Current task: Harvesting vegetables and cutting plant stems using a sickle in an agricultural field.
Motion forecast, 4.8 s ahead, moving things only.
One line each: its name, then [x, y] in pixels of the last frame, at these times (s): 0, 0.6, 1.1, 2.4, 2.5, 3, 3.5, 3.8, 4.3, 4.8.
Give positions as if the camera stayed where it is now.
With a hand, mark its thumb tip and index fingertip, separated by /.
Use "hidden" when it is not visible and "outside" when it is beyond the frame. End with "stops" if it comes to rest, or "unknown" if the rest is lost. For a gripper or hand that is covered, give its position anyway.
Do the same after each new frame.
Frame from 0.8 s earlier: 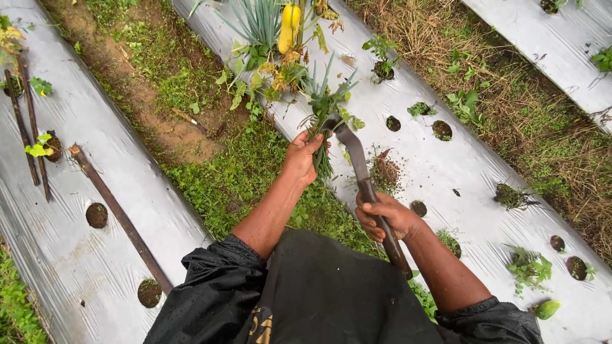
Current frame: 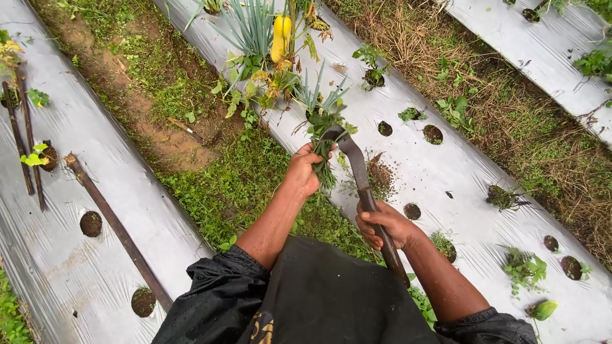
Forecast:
curved sickle with dark wooden handle: [365, 197] [361, 189] [346, 184] [366, 188] [367, 190] [368, 192] stops
bunch of green leafy stems: [322, 140] [306, 142] [291, 149] [308, 138] [305, 138] [310, 143] [312, 148] [319, 150] [324, 146] [322, 145]
left hand: [320, 162]/[320, 146] [292, 170]/[294, 152] [265, 165]/[267, 155] [300, 161]/[302, 151] [303, 160]/[300, 149] [304, 162]/[301, 152] [311, 162]/[310, 155] [316, 161]/[314, 158] [325, 157]/[320, 152] [323, 157]/[313, 151]
right hand: [362, 216]/[360, 219] [355, 206]/[355, 210] [340, 201]/[339, 203] [360, 207]/[358, 207] [361, 208]/[360, 208] [362, 210]/[360, 210] [362, 213]/[357, 212] [361, 214]/[357, 213] [359, 216]/[355, 216] [359, 215]/[365, 218]

